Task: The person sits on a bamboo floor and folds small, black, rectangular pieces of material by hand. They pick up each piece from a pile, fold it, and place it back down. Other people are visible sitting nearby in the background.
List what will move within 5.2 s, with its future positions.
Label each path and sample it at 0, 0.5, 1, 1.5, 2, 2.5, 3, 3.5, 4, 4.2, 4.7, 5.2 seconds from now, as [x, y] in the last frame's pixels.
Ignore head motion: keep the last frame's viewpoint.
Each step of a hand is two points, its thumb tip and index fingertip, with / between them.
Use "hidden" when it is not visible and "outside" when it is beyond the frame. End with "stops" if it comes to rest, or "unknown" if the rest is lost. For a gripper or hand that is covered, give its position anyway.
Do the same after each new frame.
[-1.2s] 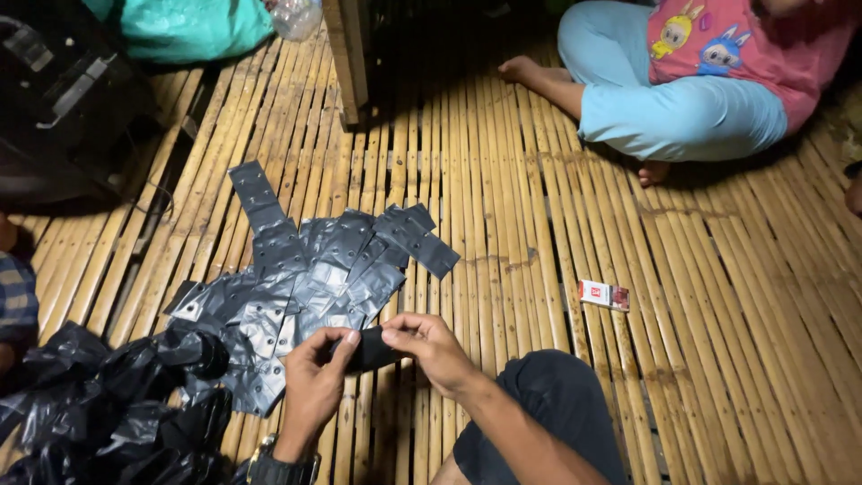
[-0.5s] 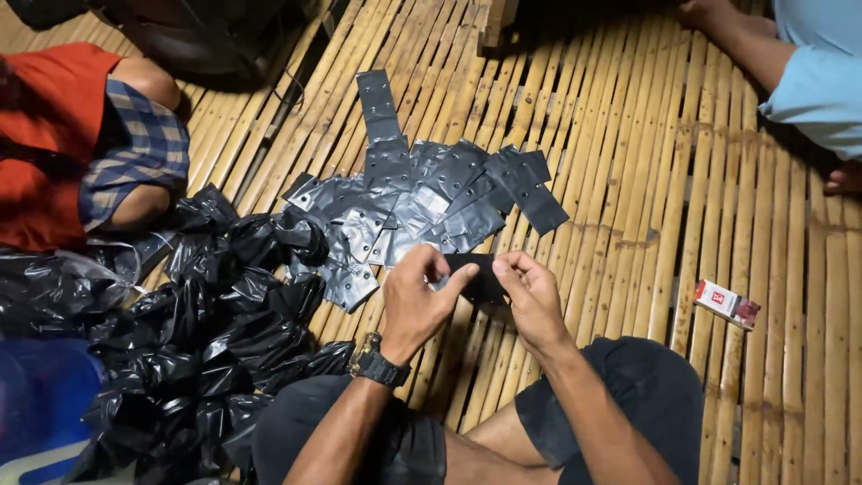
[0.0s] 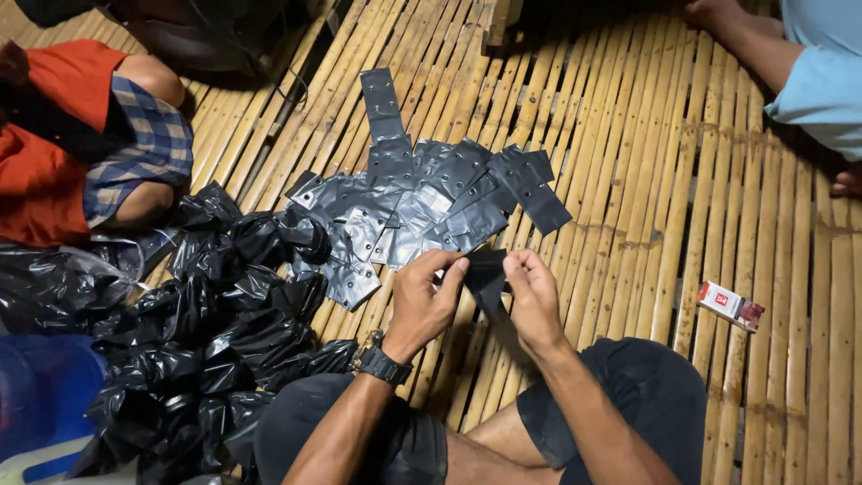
small black plastic bag: [486, 279] [484, 270] [495, 270] [481, 267] [474, 273] [493, 279] [498, 274] [486, 293] [473, 287] [485, 287] [431, 294] [364, 434]
left hand: [462, 262]/[469, 264] [470, 276]/[468, 276] [452, 275]/[439, 251] [455, 286]/[446, 288] [461, 295]/[461, 282] [453, 290]/[456, 274] [464, 274]/[458, 280] [458, 276]/[458, 268] [454, 283]/[459, 248] [473, 296]/[463, 284] [399, 293]/[389, 287] [332, 436]/[326, 415]
right hand: [508, 260]/[499, 263] [504, 255]/[499, 264] [471, 286]/[475, 295] [505, 275]/[508, 267] [490, 280]/[498, 264] [506, 280]/[518, 269] [525, 261]/[538, 267] [486, 280]/[501, 268] [485, 285]/[483, 260] [491, 278]/[508, 246] [473, 309]/[477, 287] [403, 475]/[405, 453]

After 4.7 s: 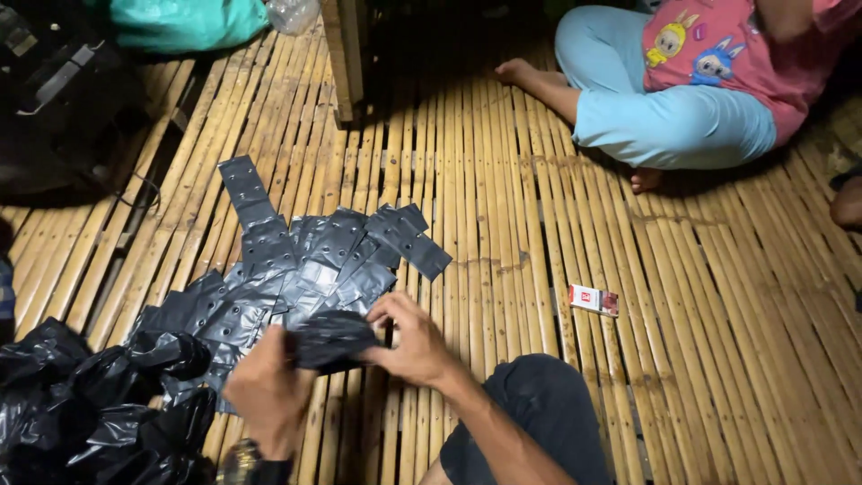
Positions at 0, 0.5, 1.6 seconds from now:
small black plastic bag: [331, 341] outside outside
left hand: [300, 348]/[288, 344] outside [341, 484]/outside
right hand: [374, 343]/[374, 323] outside outside

